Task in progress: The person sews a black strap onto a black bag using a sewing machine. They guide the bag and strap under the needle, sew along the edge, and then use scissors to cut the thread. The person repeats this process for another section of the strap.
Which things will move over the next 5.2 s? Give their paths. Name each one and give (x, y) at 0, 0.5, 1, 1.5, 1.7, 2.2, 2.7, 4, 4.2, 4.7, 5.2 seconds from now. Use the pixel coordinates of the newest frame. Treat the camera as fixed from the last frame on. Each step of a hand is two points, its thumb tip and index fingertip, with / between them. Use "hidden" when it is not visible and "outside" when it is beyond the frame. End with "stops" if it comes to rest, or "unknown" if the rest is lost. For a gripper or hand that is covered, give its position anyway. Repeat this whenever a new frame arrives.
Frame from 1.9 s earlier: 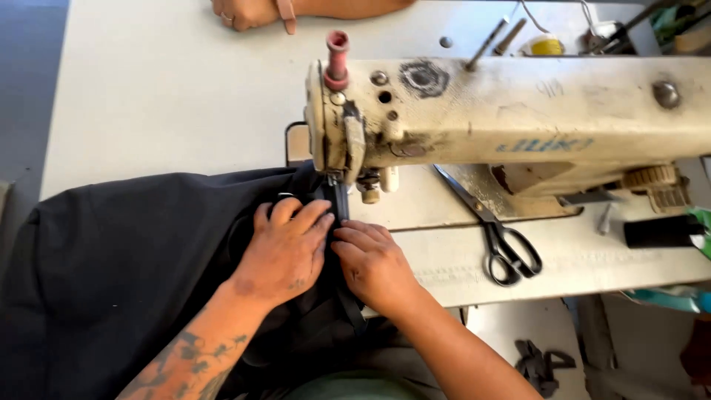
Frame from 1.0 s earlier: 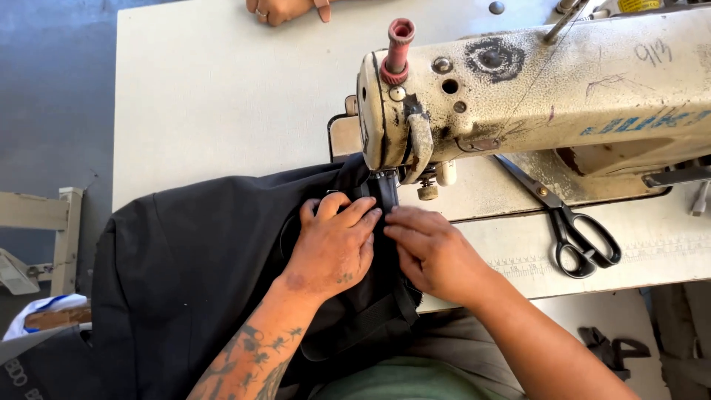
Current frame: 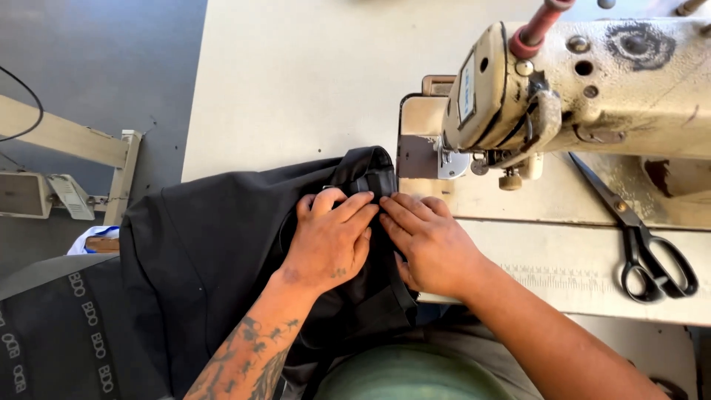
black bag: (256, 261) (253, 264) (258, 264) (259, 268) (260, 268) (259, 266) (279, 268) (285, 264) (288, 263) (283, 260) (281, 262)
black binding strap: (394, 278) (392, 275) (393, 282) (395, 288) (392, 284) (395, 283) (396, 281) (385, 219) (384, 218) stops
left hand: (372, 228)/(375, 205) (369, 226)/(372, 213) (367, 232)/(374, 219) (368, 238)/(373, 225) (369, 239)/(373, 226) (365, 221)/(358, 197) (376, 162)/(369, 155) (380, 162)/(375, 154) stops
right hand: (398, 253)/(383, 218) (396, 254)/(380, 219) (391, 263)/(382, 219) (390, 272)/(383, 232) (388, 273)/(384, 231) (388, 274)/(384, 222) (406, 275)/(384, 224) (396, 249)/(386, 229) (395, 246)/(385, 226) (394, 246)/(382, 224) (399, 252)/(383, 223)

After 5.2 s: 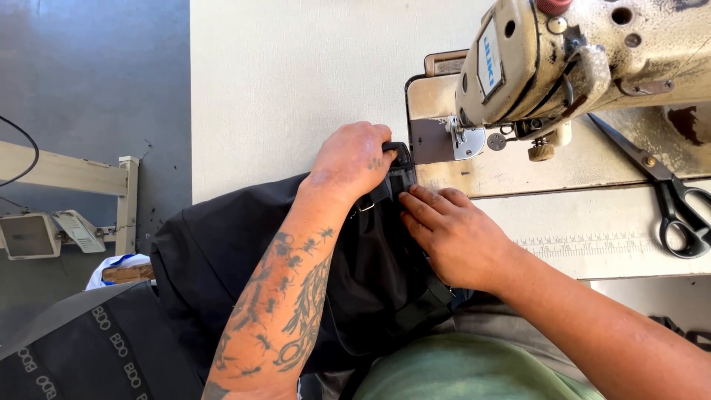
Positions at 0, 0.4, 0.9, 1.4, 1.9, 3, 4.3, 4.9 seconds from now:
black bag: (306, 267) (308, 272) (318, 280) (290, 274) (285, 268) (320, 221) (308, 278) (319, 270)
black binding strap: (399, 206) (402, 205) (407, 210) (410, 236) (408, 233) hidden (461, 219) (473, 209)
left hand: (390, 152)/(386, 149) (387, 150)/(385, 152) (391, 167)/(389, 136) (388, 218)/(400, 205) (384, 225)/(396, 210) (391, 229)/(402, 212) (437, 225)/(436, 210) (445, 226)/(445, 211)
right hand: (425, 240)/(405, 213) (420, 233)/(405, 214) (418, 236)/(405, 216) (419, 241)/(403, 212) (423, 243)/(405, 212) (427, 253)/(408, 216) (457, 260)/(450, 254) (472, 260)/(465, 252)

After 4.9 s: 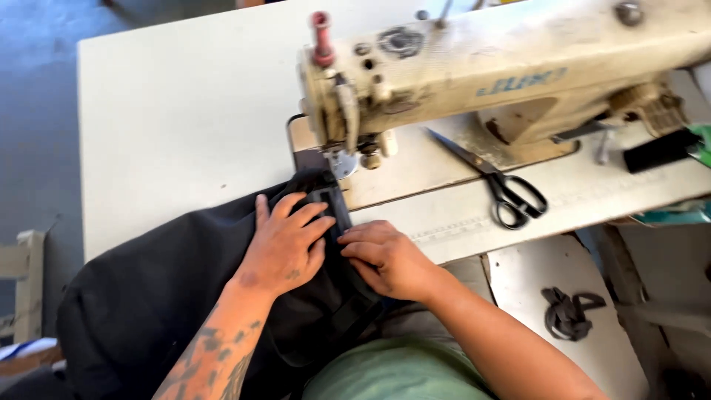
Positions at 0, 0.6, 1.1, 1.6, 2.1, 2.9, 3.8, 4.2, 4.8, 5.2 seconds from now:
black bag: (211, 294) (217, 296) (214, 302) (219, 290) (215, 283) (216, 260) (250, 273) (257, 264) (235, 265) (231, 262)
black binding strap: (341, 217) (346, 246) (344, 249) (353, 263) (351, 263) (351, 250) (357, 233) (365, 228) stops
left hand: (329, 236)/(330, 224) (323, 238)/(329, 224) (325, 229)/(325, 220) (331, 236)/(326, 218) (325, 241)/(328, 220) (322, 235)/(326, 218) (310, 146)/(310, 148) (320, 140)/(309, 134) (336, 214)/(334, 189) (333, 212)/(333, 187)
right hand: (347, 260)/(342, 254) (355, 245)/(347, 230) (343, 249)/(339, 220) (345, 252)/(341, 227) (344, 251)/(340, 226) (350, 256)/(336, 206) (359, 237)/(338, 188) (365, 222)/(348, 178) (365, 222)/(346, 178) (360, 220)/(343, 171)

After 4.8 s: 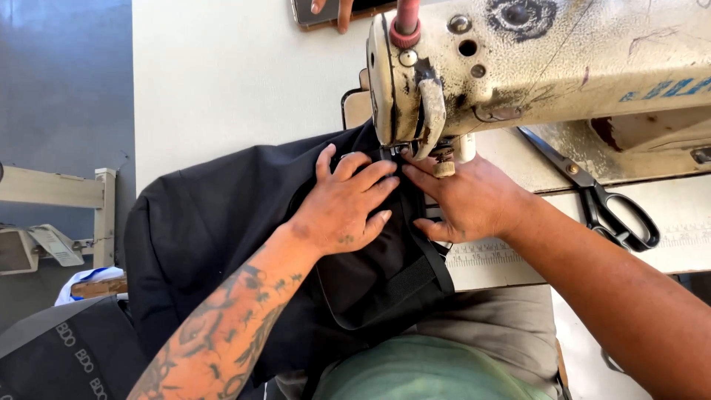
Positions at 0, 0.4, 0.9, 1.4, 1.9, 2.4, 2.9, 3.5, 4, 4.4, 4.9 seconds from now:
black bag: (278, 250) (272, 250) (270, 243) (271, 239) (271, 243) (269, 243) (269, 242) (270, 233) (268, 227) stops
left hand: (391, 210)/(393, 179) (387, 206)/(391, 177) (389, 201)/(391, 174) (387, 203)/(392, 173) (390, 200)/(392, 174) (388, 200)/(391, 173) (387, 198)/(392, 170) (387, 196)/(391, 170) (387, 195)/(394, 168) (383, 195)/(399, 171) (385, 187)/(398, 165)
right hand: (422, 221)/(407, 166) (417, 219)/(405, 159) (428, 207)/(434, 170) (407, 227)/(403, 162) (410, 222)/(407, 162) (409, 221)/(408, 162) (406, 212)/(404, 161) (407, 207)/(406, 161) (476, 211)/(483, 172) (657, 181)/outside (670, 180)/outside

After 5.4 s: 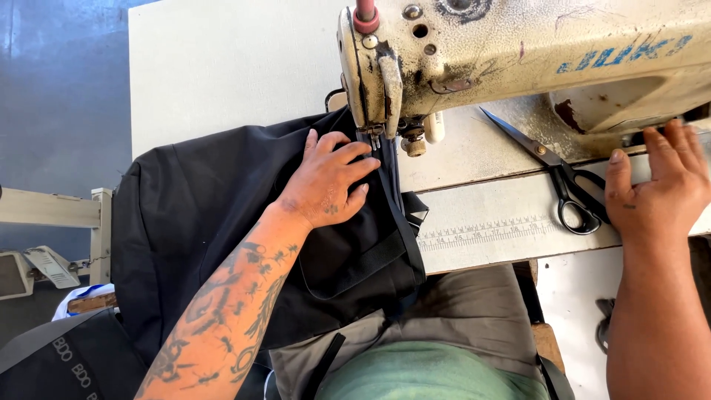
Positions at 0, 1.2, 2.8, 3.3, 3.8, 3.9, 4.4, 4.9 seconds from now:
black bag: (261, 228) (257, 231) (264, 240) (255, 260) (255, 260) (255, 260) (255, 260) (268, 233)
black binding strap: (404, 228) (404, 228) (404, 228) hidden hidden hidden (406, 244) (419, 247)
right hand: (624, 153)/(656, 126) (626, 147)/(655, 124) (422, 148)/(409, 148) (546, 291)/(523, 291) (626, 370)/(636, 358) (595, 352)/(613, 355) (424, 312)/(416, 309) (493, 200)/(503, 153)

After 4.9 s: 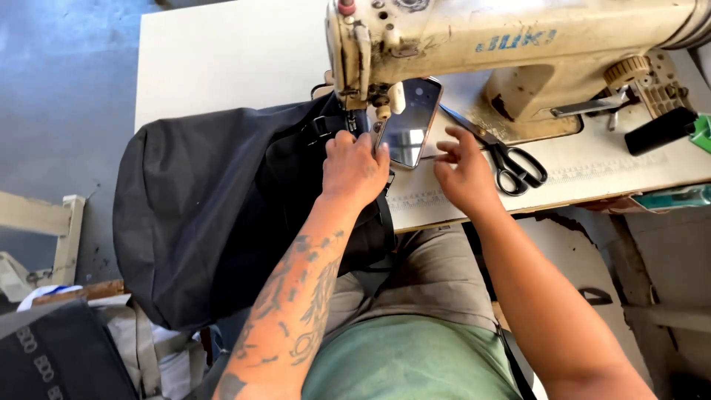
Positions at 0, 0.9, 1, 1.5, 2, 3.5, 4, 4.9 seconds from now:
black bag: (250, 206) (254, 191) (245, 198) (249, 198) (249, 201) (250, 202) (255, 209) (259, 200)
black binding strap: (382, 206) (368, 215) (367, 216) (362, 218) (330, 147) (326, 199) (377, 208) (380, 187)
left hand: (386, 149)/(369, 154) (349, 193)/(348, 196) (341, 192)/(337, 192) (346, 203)/(362, 182) (343, 243)/(341, 218) (324, 170)/(316, 158) (382, 229)/(379, 242) (371, 251)/(357, 213)
right hand: (441, 170)/(448, 134) (604, 208)/(617, 217) (508, 255)/(498, 244) (386, 248)/(384, 245) (381, 181)/(382, 167) (365, 246)/(363, 212) (374, 197)/(374, 163) (389, 192)/(370, 187)

